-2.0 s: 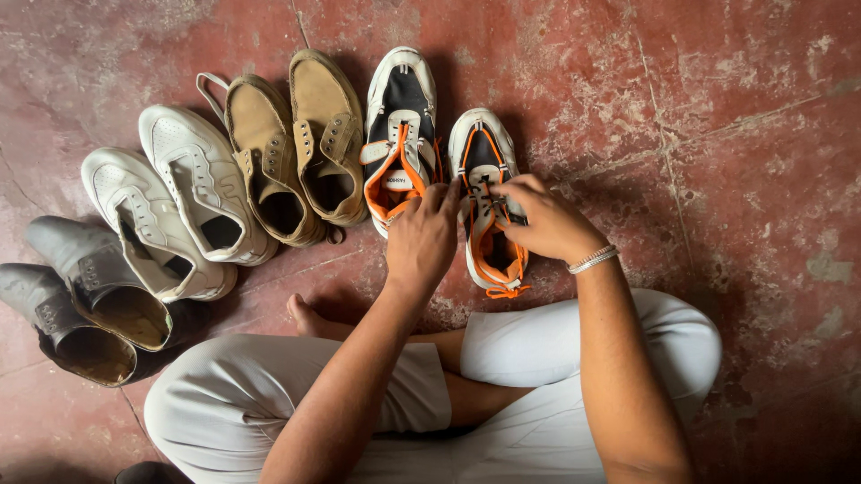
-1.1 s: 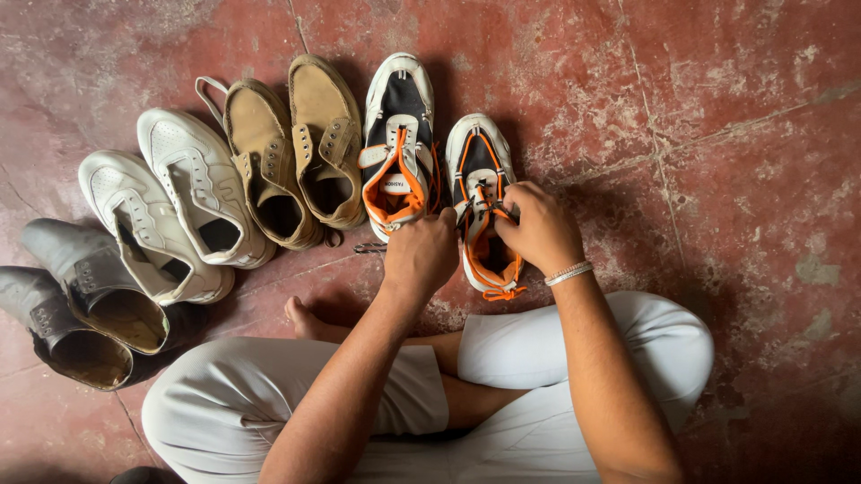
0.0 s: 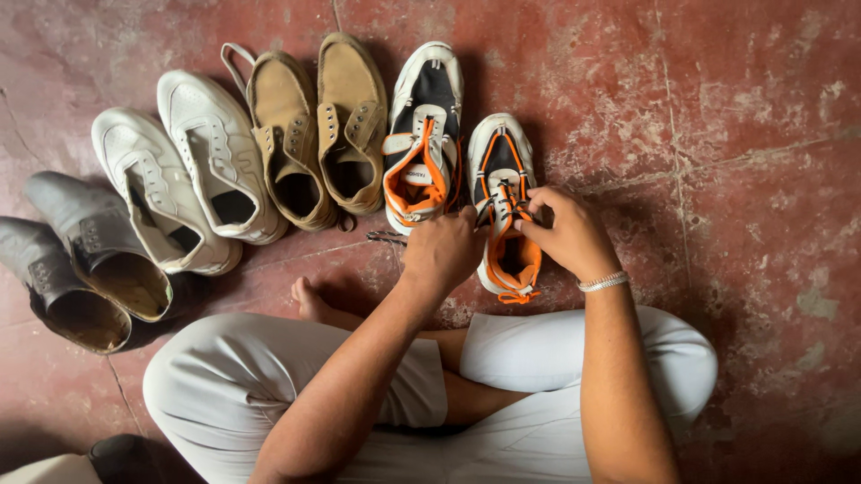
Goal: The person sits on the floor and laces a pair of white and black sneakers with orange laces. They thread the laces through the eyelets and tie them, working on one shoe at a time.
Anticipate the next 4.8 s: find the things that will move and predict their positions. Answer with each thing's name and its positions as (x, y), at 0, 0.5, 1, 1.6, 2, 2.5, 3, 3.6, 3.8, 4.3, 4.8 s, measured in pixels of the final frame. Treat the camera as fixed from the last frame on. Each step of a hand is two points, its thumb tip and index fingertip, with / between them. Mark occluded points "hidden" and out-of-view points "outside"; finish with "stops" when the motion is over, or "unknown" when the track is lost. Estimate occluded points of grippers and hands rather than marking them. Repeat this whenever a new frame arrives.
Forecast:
white, black and orange sneaker: (504, 206) (501, 204) (504, 204) (501, 203) (503, 204) (516, 191) (516, 191) (520, 196) (522, 198) (516, 199) (513, 202)
dark striped shoelace: (500, 204) (507, 215) (493, 212) (498, 208) (497, 217) (498, 224) (477, 242) (499, 207) (503, 206) (502, 201) (503, 198)
left hand: (488, 229)/(465, 227) (498, 229)/(468, 227) (499, 232)/(470, 226) (498, 231)/(469, 229) (499, 234)/(465, 239) (442, 244)/(448, 222) (387, 298)/(472, 276) (492, 235)/(478, 235) (499, 226)/(495, 215) (502, 234)/(468, 218) (506, 236)/(513, 218)
right hand: (521, 221)/(538, 213) (552, 261)/(549, 256) (591, 209)/(587, 203) (525, 228)/(531, 224) (525, 262)/(531, 271) (521, 276)/(530, 289) (469, 312)/(473, 312) (512, 226)/(527, 212) (522, 212)/(530, 205) (538, 205)/(533, 209) (536, 209)/(531, 214)

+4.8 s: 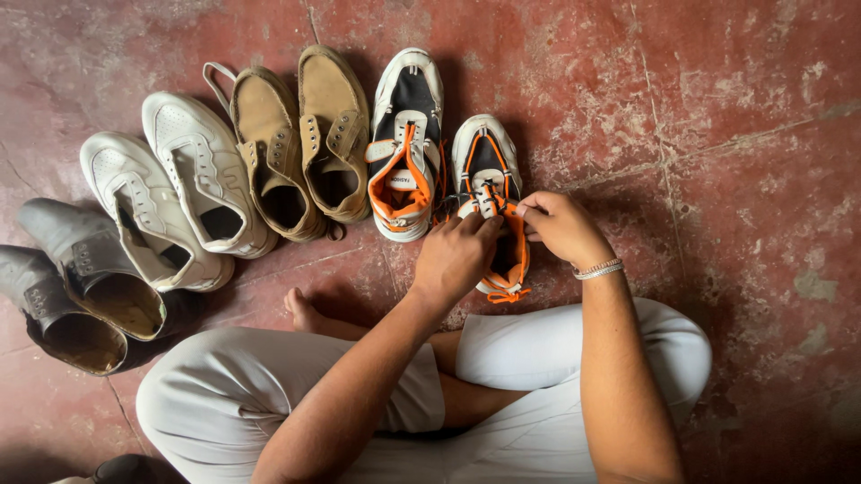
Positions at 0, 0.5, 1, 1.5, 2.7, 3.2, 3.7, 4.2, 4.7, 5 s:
dark striped shoelace: (486, 200) (484, 199) (480, 197) (482, 198) (495, 203) (498, 207) (619, 209) (621, 215) (611, 213) (603, 208)
left hand: (490, 238)/(497, 220) (501, 226)/(495, 220) (504, 219)/(493, 215) (504, 222)/(498, 214) (476, 189)/(469, 186) (480, 245)/(469, 260) (488, 248)/(464, 260) (510, 227)/(473, 218) (501, 218)/(478, 207) (493, 219)/(504, 200)
right hand: (521, 210)/(516, 215) (522, 211)/(519, 215) (524, 212)/(519, 216) (525, 212)/(521, 217) (524, 216)/(518, 205) (550, 192)/(545, 193) (841, 193)/(822, 189) (835, 188)/(820, 189) (812, 181)/(804, 181) (789, 174)/(766, 178)

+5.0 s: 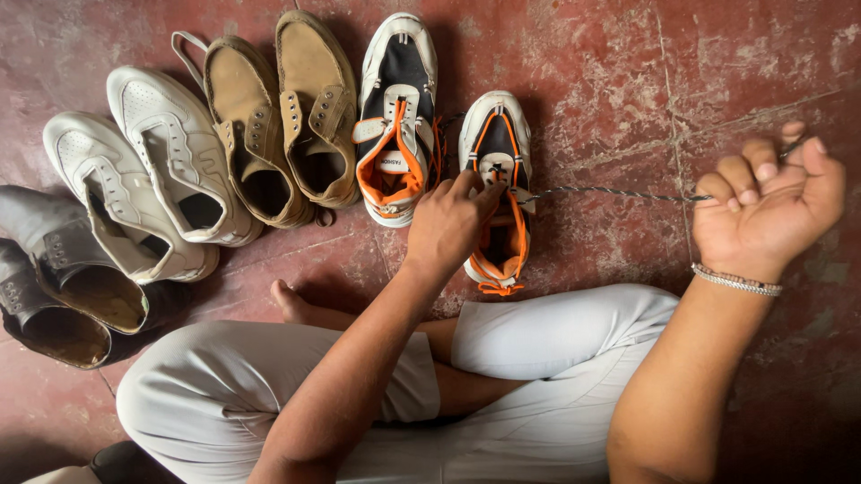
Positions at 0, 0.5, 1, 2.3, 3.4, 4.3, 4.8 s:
white, black and orange sneaker: (496, 190) (493, 189) (494, 188) (500, 168) (513, 163) (500, 169) (496, 168)
dark striped shoelace: (605, 191) (577, 205) (498, 176) (506, 171) (525, 175) (514, 171) (513, 168)
left hand: (489, 205)/(500, 184) (486, 204)/(494, 184) (490, 204)/(478, 185) (491, 207)/(478, 191) (506, 218)/(491, 197) (505, 217)/(497, 203) (507, 220)/(495, 209)
right hand: (810, 152)/(785, 157) (696, 145)/(665, 148) (557, 178)/(571, 169) (518, 186)/(535, 185) (537, 185)/(551, 187) (528, 178)/(532, 148) (524, 178)/(526, 143)

